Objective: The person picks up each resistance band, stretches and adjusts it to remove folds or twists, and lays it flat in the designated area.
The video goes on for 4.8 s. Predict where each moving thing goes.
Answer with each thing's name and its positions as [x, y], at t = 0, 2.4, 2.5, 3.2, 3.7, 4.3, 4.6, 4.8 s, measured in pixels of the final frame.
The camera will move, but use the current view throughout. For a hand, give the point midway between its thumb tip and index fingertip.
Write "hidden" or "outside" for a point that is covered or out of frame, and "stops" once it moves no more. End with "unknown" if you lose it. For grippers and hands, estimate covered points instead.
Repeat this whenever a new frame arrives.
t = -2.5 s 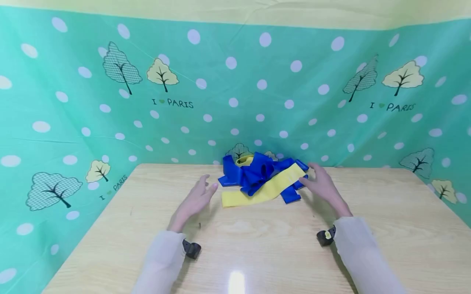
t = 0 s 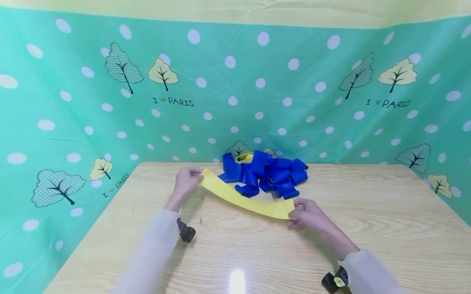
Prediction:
yellow resistance band: [246, 203] [197, 229] [196, 231] [191, 235] stops
left hand: [198, 176] [205, 185] [205, 185] [220, 188] [232, 195] [233, 195] [234, 197] [236, 199]

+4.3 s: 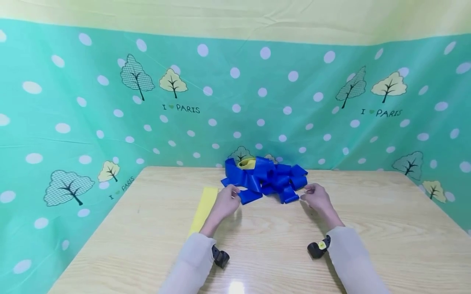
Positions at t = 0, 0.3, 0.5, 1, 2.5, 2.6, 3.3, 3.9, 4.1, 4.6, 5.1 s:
blue resistance band: [296, 175] [296, 175] [296, 175] [292, 180] [285, 191] [284, 192] [290, 196] [285, 202] [280, 207] [268, 213] [244, 222]
left hand: [237, 197] [237, 198] [239, 200] [248, 200] [273, 198] [274, 199] [279, 208] [270, 229] [268, 240] [253, 261] [231, 275]
right hand: [301, 195] [301, 193] [304, 187] [296, 184] [280, 188] [279, 186] [290, 182] [289, 172] [289, 170] [274, 172] [249, 177]

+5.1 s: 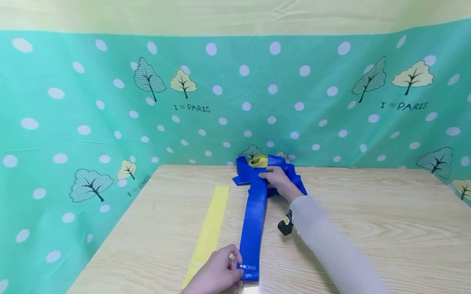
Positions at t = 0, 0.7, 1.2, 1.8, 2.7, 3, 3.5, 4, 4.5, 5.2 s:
blue resistance band: [255, 220] [235, 231] [233, 233] [227, 233] [227, 231] [227, 232] [226, 237] [231, 234] stops
blue resistance band: hidden hidden hidden hidden hidden hidden hidden hidden [279, 168] [288, 179]
left hand: [240, 273] [219, 281] [219, 283] [213, 287] [219, 275] [216, 290] outside [223, 282] [242, 241] [267, 216]
right hand: [260, 175] [244, 185] [245, 189] [244, 186] [243, 185] [242, 184] [240, 185] [253, 181] [273, 181] [296, 187]

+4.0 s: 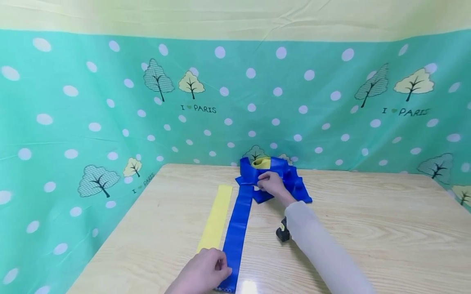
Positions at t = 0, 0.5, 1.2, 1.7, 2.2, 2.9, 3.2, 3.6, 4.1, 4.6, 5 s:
blue resistance band: hidden [282, 169] [290, 180] [293, 185] [288, 184] [277, 182] [277, 182] [279, 183] [286, 185] [291, 194] [290, 202]
left hand: [227, 278] [245, 239] [270, 215] [286, 211] [286, 199] [269, 190] [269, 190] [273, 199] [278, 210] [287, 225] [285, 243]
right hand: [256, 182] [276, 182] [298, 188] [302, 194] [293, 189] [278, 200] [278, 193] [283, 182] [285, 174] [291, 168] [292, 166]

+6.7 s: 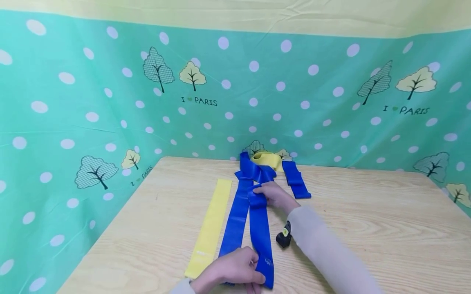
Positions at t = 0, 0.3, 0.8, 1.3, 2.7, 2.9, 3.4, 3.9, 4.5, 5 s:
blue resistance band: [259, 229] [260, 228] [269, 219] [265, 222] [258, 227] stops
blue resistance band: [255, 170] [255, 170] [255, 170] [255, 170] [255, 170] [255, 170] [255, 170] [255, 170] [255, 170] [284, 160]
right hand: [254, 189] [263, 187] [274, 176] [269, 179] [248, 185] [249, 184] [262, 184] [269, 180] [279, 177] [279, 174]

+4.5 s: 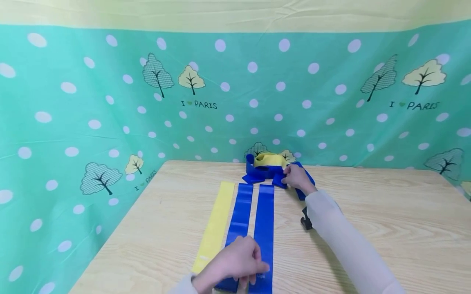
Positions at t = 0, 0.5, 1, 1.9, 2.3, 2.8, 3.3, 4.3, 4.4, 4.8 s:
blue resistance band: [263, 171] [270, 170] [280, 165] [276, 166] [274, 167] [275, 164] [273, 160] [283, 153] [282, 157] [284, 152]
left hand: [262, 274] [272, 204] [270, 179] [268, 164] [267, 161] [267, 158] [271, 165] [280, 156] [279, 156] [283, 159]
right hand: [282, 178] [282, 175] [282, 171] [281, 176] [276, 176] [278, 168] [279, 155] [292, 120] [292, 119] [294, 114]

